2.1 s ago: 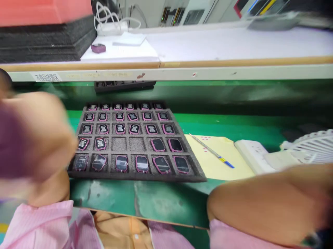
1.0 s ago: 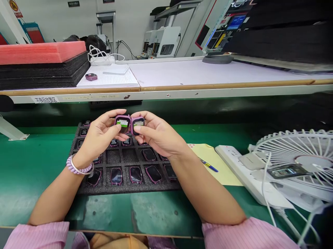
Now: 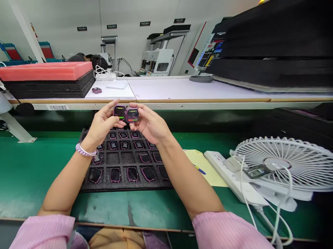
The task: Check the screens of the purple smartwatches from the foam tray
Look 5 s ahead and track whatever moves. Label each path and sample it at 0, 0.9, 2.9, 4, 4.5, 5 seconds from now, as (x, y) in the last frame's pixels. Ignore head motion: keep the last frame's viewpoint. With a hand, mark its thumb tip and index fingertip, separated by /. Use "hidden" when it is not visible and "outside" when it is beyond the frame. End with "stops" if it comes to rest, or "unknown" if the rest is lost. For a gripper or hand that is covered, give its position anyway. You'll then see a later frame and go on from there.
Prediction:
purple smartwatch: (120, 113) (120, 110) hidden (112, 117) (109, 116) (107, 115)
purple smartwatch: (133, 115) (134, 111) (152, 120) (141, 126) (138, 129) (140, 126)
right hand: (135, 108)/(129, 105) (133, 122)/(131, 102) (176, 102)/(146, 106) (147, 118)/(137, 117) (139, 123)/(133, 119) (139, 135)/(136, 118)

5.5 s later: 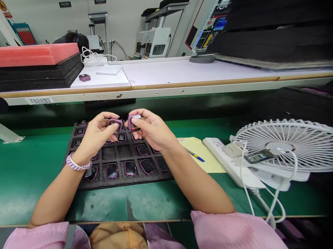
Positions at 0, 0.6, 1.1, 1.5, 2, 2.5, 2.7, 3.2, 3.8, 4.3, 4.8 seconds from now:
purple smartwatch: (116, 126) (110, 151) stops
purple smartwatch: (135, 123) (126, 150) stops
purple smartwatch: (142, 149) (143, 150) (143, 150) (150, 148) (128, 131) (119, 138) (118, 136) (103, 123) (105, 123) stops
purple smartwatch: (156, 149) (156, 149) (157, 149) (157, 146) (153, 136) (134, 138) (128, 134) (113, 115) (117, 120) (118, 118) (119, 116)
left hand: (122, 125)/(118, 118) (111, 157)/(112, 146) (140, 150)/(134, 148) (150, 151)/(145, 149) (135, 134)/(125, 130) (124, 141)/(124, 133) (121, 141)/(123, 131) (111, 129)/(110, 118) (113, 128)/(111, 119) stops
right hand: (129, 120)/(129, 116) (126, 156)/(119, 146) (153, 144)/(159, 146) (150, 149)/(151, 147) (146, 135)/(142, 129) (136, 140)/(133, 132) (132, 139)/(128, 131) (120, 121)/(114, 116) (121, 126)/(113, 121) (125, 125)/(114, 121) (127, 123)/(115, 120)

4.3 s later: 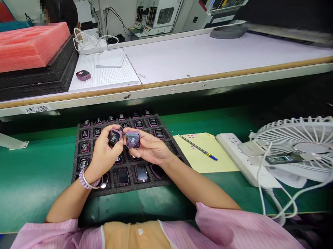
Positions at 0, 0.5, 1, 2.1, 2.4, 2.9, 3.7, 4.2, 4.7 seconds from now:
purple smartwatch: (114, 137) (115, 136) (115, 138) (110, 135) (113, 132) (121, 134) (112, 135) stops
purple smartwatch: (133, 140) (134, 138) (134, 140) (127, 138) (128, 134) (135, 134) (128, 139) (129, 135) (130, 137)
left hand: (122, 141)/(119, 128) (122, 140)/(120, 128) (120, 141)/(119, 127) (119, 137)/(115, 125) (118, 131)/(114, 124) (126, 139)/(120, 124) (120, 137)/(118, 125) (122, 138)/(117, 125) (122, 139)/(119, 126)
right hand: (139, 141)/(123, 131) (141, 139)/(124, 130) (141, 140)/(124, 131) (132, 138)/(122, 129) (131, 131)/(125, 127) (133, 139)/(130, 125) (131, 141)/(125, 130) (133, 136)/(127, 124) (133, 139)/(126, 129)

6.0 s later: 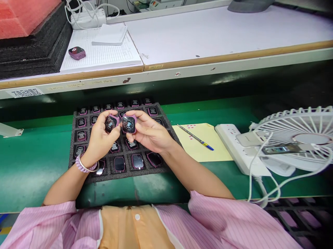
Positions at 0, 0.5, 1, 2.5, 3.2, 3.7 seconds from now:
purple smartwatch: (111, 123) (111, 123) (112, 123) (115, 118) (116, 117) (116, 115)
purple smartwatch: (129, 124) (129, 124) (129, 124) (133, 116) (132, 115) (132, 113)
left hand: (119, 127)/(116, 114) (120, 127)/(116, 113) (120, 127)/(117, 113) (114, 119)/(113, 101) (119, 119)/(115, 107) (122, 123)/(115, 103)
right hand: (133, 125)/(126, 116) (133, 125)/(126, 115) (133, 125)/(127, 115) (129, 121)/(125, 104) (128, 118)/(124, 105) (126, 126)/(126, 104)

